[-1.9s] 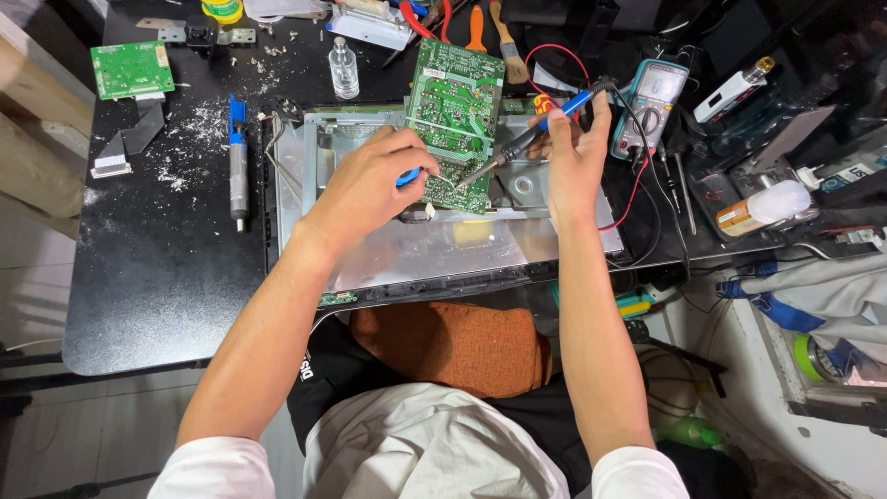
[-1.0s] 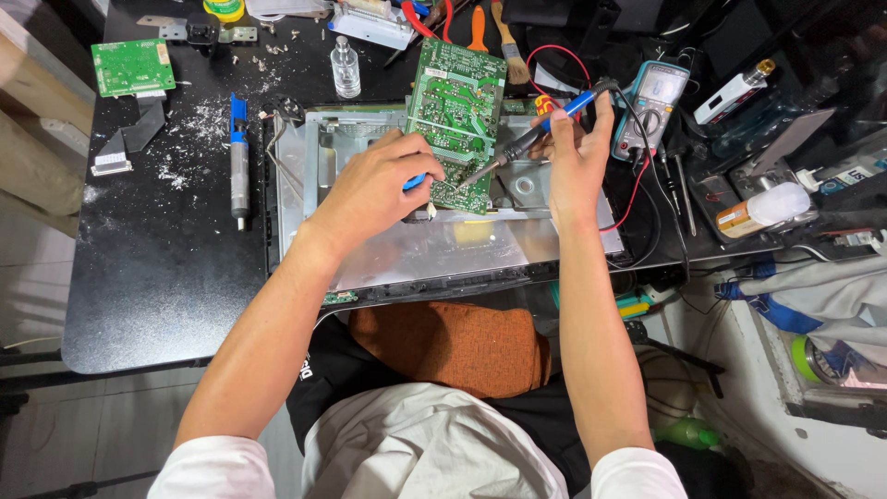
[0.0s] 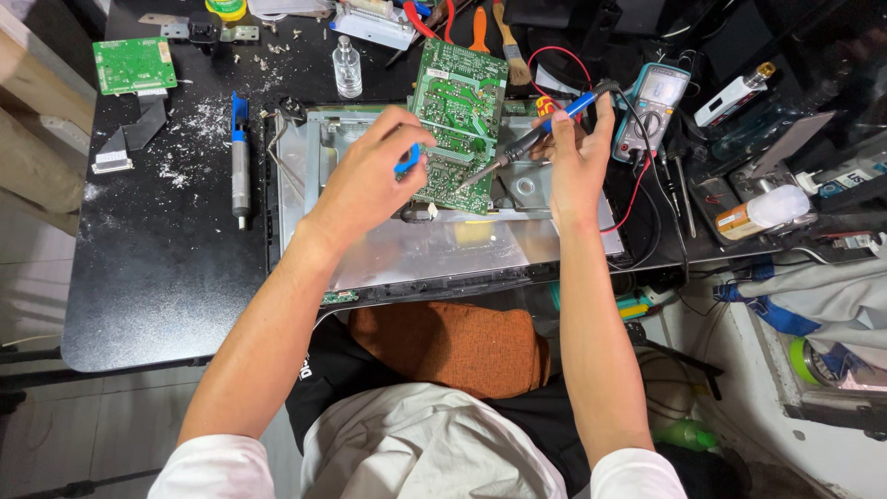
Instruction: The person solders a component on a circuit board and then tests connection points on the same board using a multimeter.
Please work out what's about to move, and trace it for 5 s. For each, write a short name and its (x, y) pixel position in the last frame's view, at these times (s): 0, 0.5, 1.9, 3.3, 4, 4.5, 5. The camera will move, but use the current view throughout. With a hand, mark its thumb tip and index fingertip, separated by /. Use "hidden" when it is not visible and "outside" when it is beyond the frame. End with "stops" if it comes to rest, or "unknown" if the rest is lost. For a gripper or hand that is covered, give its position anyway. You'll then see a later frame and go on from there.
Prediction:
blue-handled soldering iron: (535, 134) (564, 139) (554, 137) (554, 137) (555, 137) (554, 138) (564, 136)
blue solder wire spool: (407, 159) (408, 159) (434, 175) (439, 177) (441, 176) (433, 159) (419, 151)
left hand: (424, 166)/(430, 145) (433, 159)/(438, 149) (445, 178)/(460, 165) (448, 183)/(461, 169) (450, 182)/(463, 167) (449, 162)/(454, 147) (434, 137)/(438, 129)
right hand: (562, 113)/(601, 89) (604, 117)/(649, 102) (582, 118)/(619, 96) (583, 117)/(621, 95) (582, 116)/(622, 95) (582, 118)/(620, 95) (590, 119)/(629, 100)

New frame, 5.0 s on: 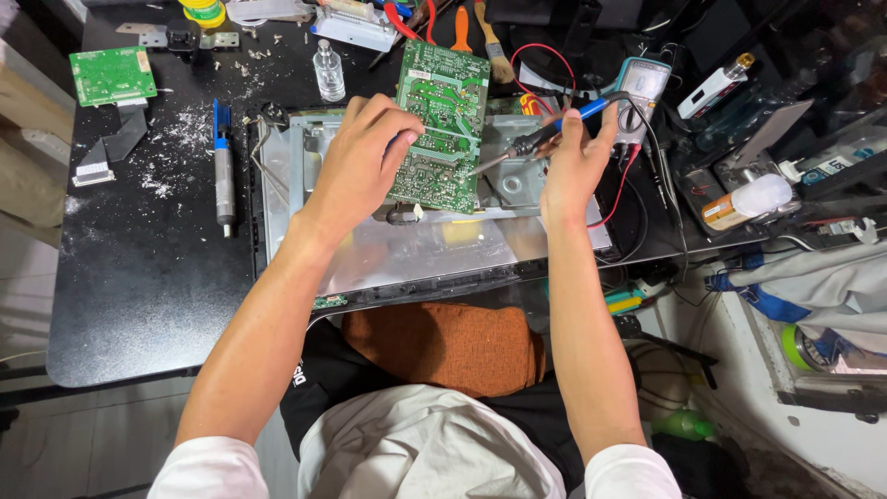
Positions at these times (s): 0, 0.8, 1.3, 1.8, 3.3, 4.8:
blue solder wire spool: (401, 153) (379, 141) (397, 171) (407, 184) (410, 185) (373, 150)
left hand: (415, 138)/(418, 130) (401, 136)/(396, 132) (425, 174)/(426, 163) (421, 188)/(434, 183) (424, 191)/(434, 183) (393, 151)/(402, 142)

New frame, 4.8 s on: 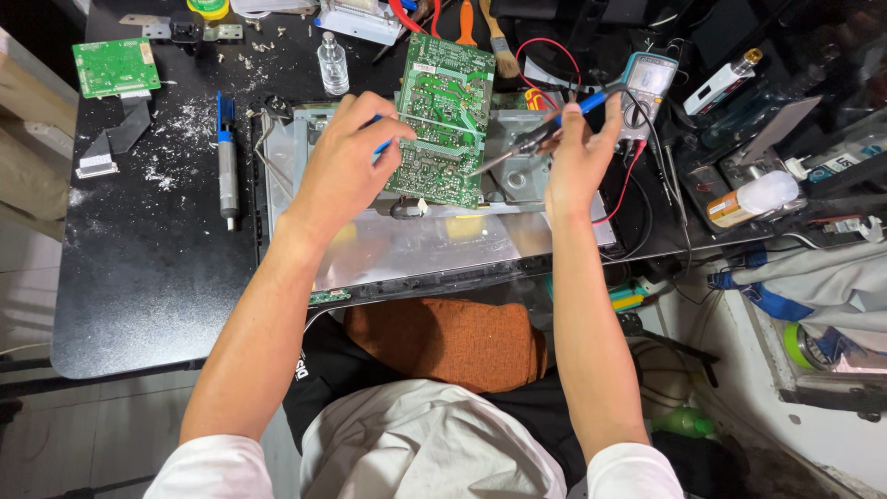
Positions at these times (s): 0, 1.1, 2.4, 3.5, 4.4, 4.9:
blue-handled soldering iron: (547, 129) (578, 134) (559, 56) (361, 63) stops
blue solder wire spool: (378, 144) (289, 113) outside stops
left hand: (399, 145)/(408, 136) (312, 130)/(302, 85) (292, 90)/(296, 73) (178, 221)/(158, 207) (147, 169)/(120, 149) (217, 31)/(206, 19)
right hand: (571, 108)/(609, 88) (600, 122)/(638, 111) (596, 69)/(618, 62) (363, 61)/(378, 39) (351, 82)/(342, 94) (346, 77)/(343, 86)

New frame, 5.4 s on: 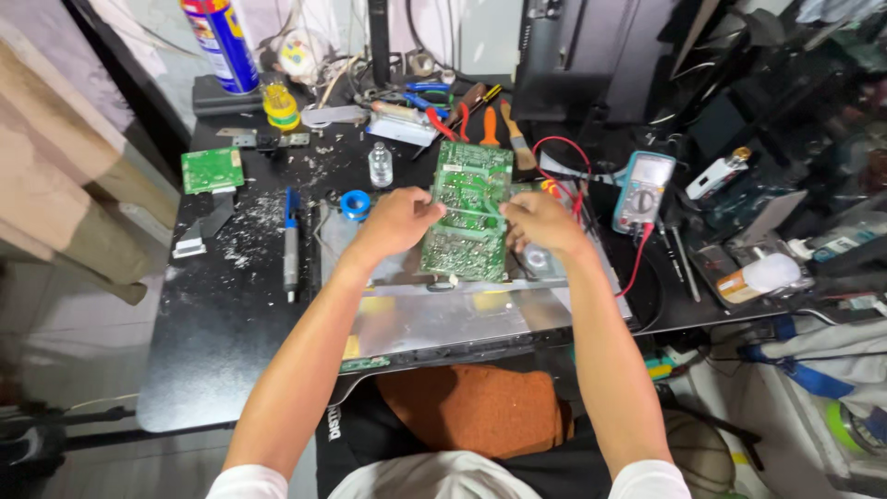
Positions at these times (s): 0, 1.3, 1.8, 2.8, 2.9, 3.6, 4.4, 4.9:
large green and orange circuit board: (468, 209) (497, 123) (499, 116) (403, 105) (401, 108) (418, 112) (410, 133) (413, 135)
left hand: (443, 209)/(429, 207) (444, 160)/(444, 132) (464, 163)/(439, 126) (350, 122)/(426, 103) (349, 121)/(432, 107) (377, 128)/(444, 122) (362, 122)/(425, 123) (370, 129)/(427, 129)
right hand: (500, 206)/(499, 217) (543, 138)/(541, 139) (534, 134)/(538, 121) (479, 162)/(484, 137) (475, 168)/(481, 140) (458, 184)/(457, 155) (432, 247)/(433, 163) (432, 236)/(442, 169)

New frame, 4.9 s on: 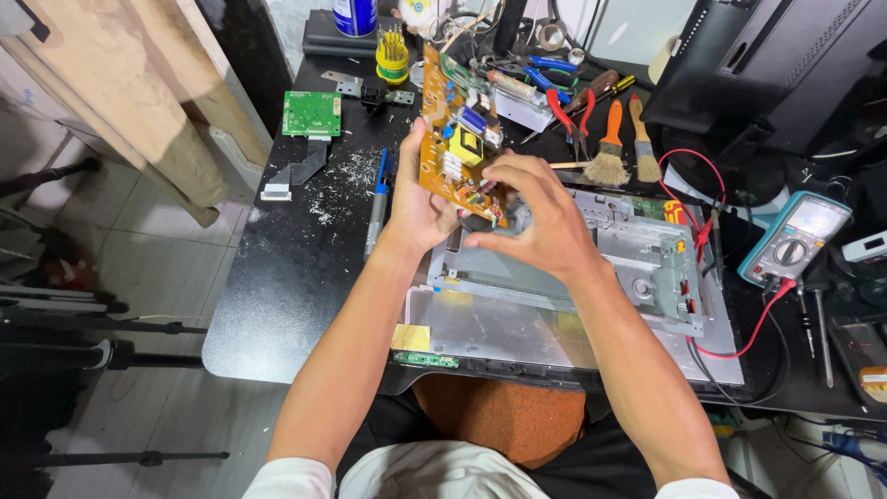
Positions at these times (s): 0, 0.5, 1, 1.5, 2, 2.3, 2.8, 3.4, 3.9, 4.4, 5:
large green and orange circuit board: (462, 137) (454, 112) (459, 114) (468, 119) (464, 119) (467, 118) (480, 126) (475, 120) (476, 126) (506, 135) (464, 115)
left hand: (412, 124)/(472, 126) (393, 117)/(482, 106) (397, 117)/(487, 110) (400, 124)/(473, 119) (394, 122)/(462, 113) (403, 124)/(474, 120) (447, 167)/(476, 103) (441, 157)/(478, 104) (440, 160)/(484, 108) (476, 207)/(490, 102) (417, 135)/(481, 109)
right hand: (469, 244)/(488, 174) (505, 191)/(504, 160) (498, 195)/(496, 171) (493, 199)/(494, 176) (495, 200)/(500, 174) (492, 200)/(496, 180) (498, 196)/(502, 171) (498, 196)/(505, 178) (496, 201)/(499, 185) (501, 201)/(513, 181) (500, 194)/(508, 177)

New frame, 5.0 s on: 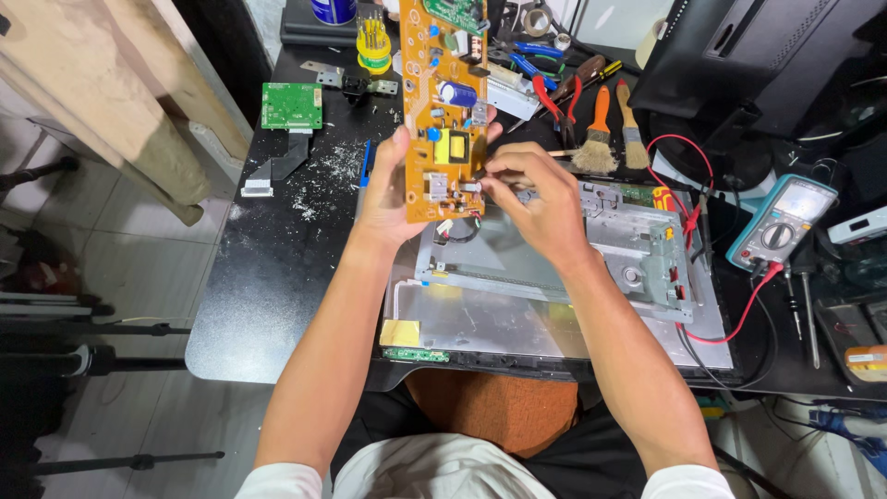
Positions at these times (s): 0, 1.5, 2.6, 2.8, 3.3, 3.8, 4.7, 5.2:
large green and orange circuit board: (445, 104) (455, 119) (449, 105) (443, 93) (477, 83) (488, 88) (499, 99) (496, 99)
left hand: (397, 126)/(463, 97) (387, 118)/(452, 112) (401, 138)/(468, 114) (433, 150)/(437, 84) (460, 144)/(418, 80) (441, 136)/(432, 92) (448, 133)/(439, 84) (447, 134)/(438, 83)
right hand: (486, 185)/(493, 167) (485, 187)/(490, 174) (495, 173)/(493, 163) (472, 208)/(491, 147) (492, 192)/(506, 123) (561, 146)/(530, 117) (580, 125)/(540, 114) (570, 129)/(539, 118)

